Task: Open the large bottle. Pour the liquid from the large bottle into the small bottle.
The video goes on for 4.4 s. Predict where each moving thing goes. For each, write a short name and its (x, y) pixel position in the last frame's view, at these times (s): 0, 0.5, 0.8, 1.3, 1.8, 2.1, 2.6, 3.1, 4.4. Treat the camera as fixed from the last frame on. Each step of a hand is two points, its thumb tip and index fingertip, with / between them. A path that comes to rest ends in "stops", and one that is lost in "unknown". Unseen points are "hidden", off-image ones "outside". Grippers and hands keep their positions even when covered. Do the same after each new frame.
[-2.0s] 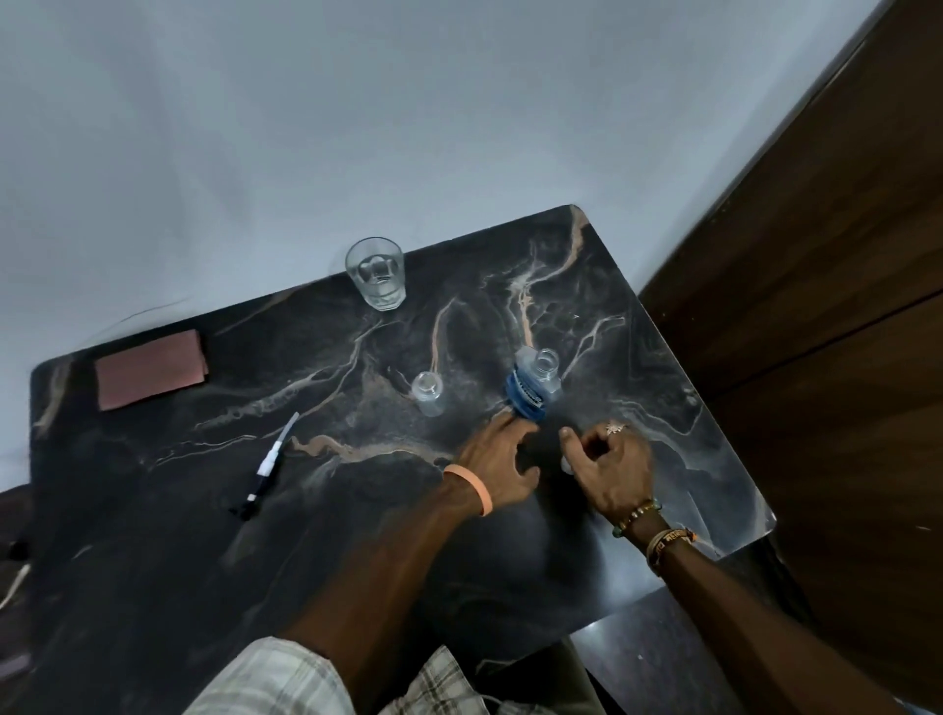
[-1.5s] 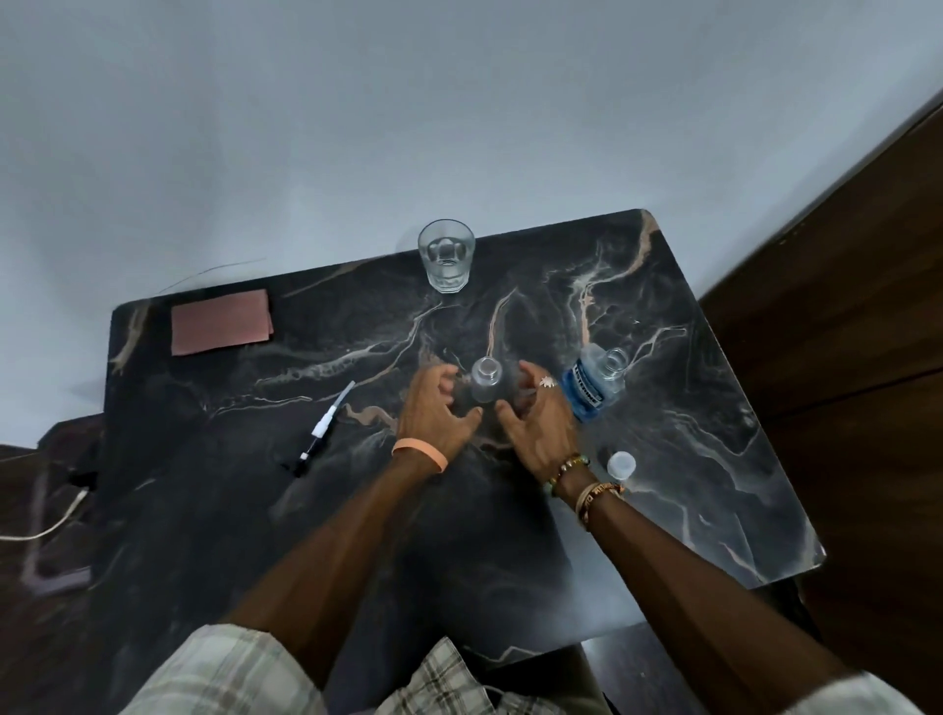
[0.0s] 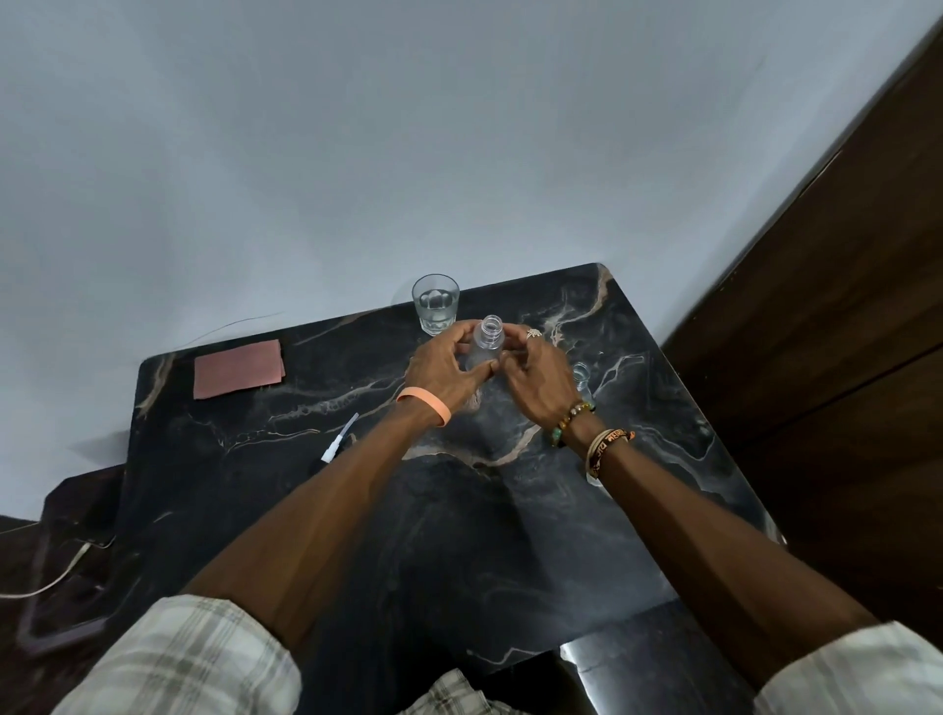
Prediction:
small clear plastic bottle: (486, 341) (477, 337) (479, 366) (494, 393) (480, 389) (473, 337) (452, 283) (452, 278) (448, 284)
large clear bottle with blue label: (579, 383) (579, 383) (579, 383) (566, 396) (554, 382) (537, 321) (513, 257) (521, 243) (517, 238)
left hand: (502, 367)/(484, 326) (494, 359)/(473, 321) (494, 388)/(476, 353) (509, 414)/(495, 383) (495, 409)/(479, 377) (491, 361)/(471, 324) (473, 302)/(440, 267) (470, 294)/(436, 261) (464, 297)/(434, 261)
right hand: (507, 351)/(497, 327) (569, 316)/(588, 279) (558, 383)/(615, 345) (544, 411)/(573, 386) (540, 393)/(556, 374) (524, 334)/(545, 300) (516, 268)/(522, 216) (527, 253)/(525, 199) (534, 260)/(525, 198)

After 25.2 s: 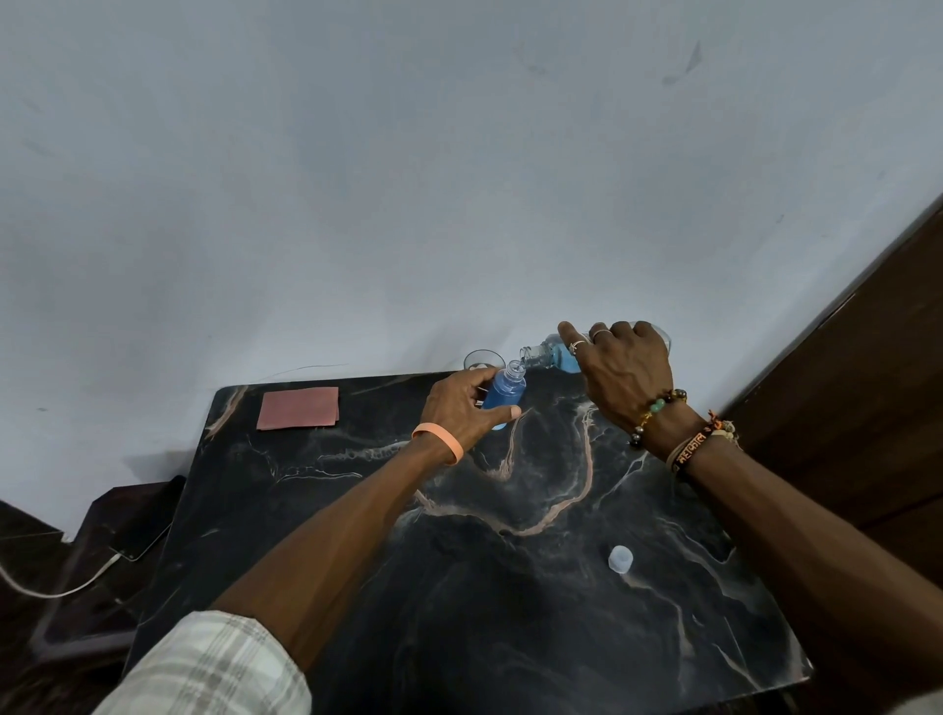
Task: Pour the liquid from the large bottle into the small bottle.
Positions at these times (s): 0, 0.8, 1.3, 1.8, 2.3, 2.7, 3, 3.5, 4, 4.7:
small clear plastic bottle: (505, 392) (504, 391) (500, 393) (498, 397) (496, 410) (493, 429) (490, 444) (483, 471) (478, 489) (481, 492)
large clear bottle with blue label: (570, 352) (568, 355) (564, 359) (561, 369) (550, 398) (531, 416) (524, 433) (515, 460) (508, 476) (535, 450)
left hand: (517, 407)/(497, 372) (517, 407)/(497, 372) (513, 407)/(496, 373) (512, 414)/(495, 379) (508, 429)/(489, 394) (503, 451)/(486, 418) (500, 467)/(484, 435) (494, 500)/(480, 467) (486, 515)/(476, 488) (428, 458)/(436, 428)
right hand: (594, 356)/(574, 316) (594, 363)/(573, 322) (585, 373)/(569, 329) (577, 375)/(564, 333) (547, 407)/(554, 370) (521, 427)/(530, 402) (517, 443)/(525, 416) (510, 471)/(517, 448) (502, 486)/(509, 462) (526, 462)/(533, 439)

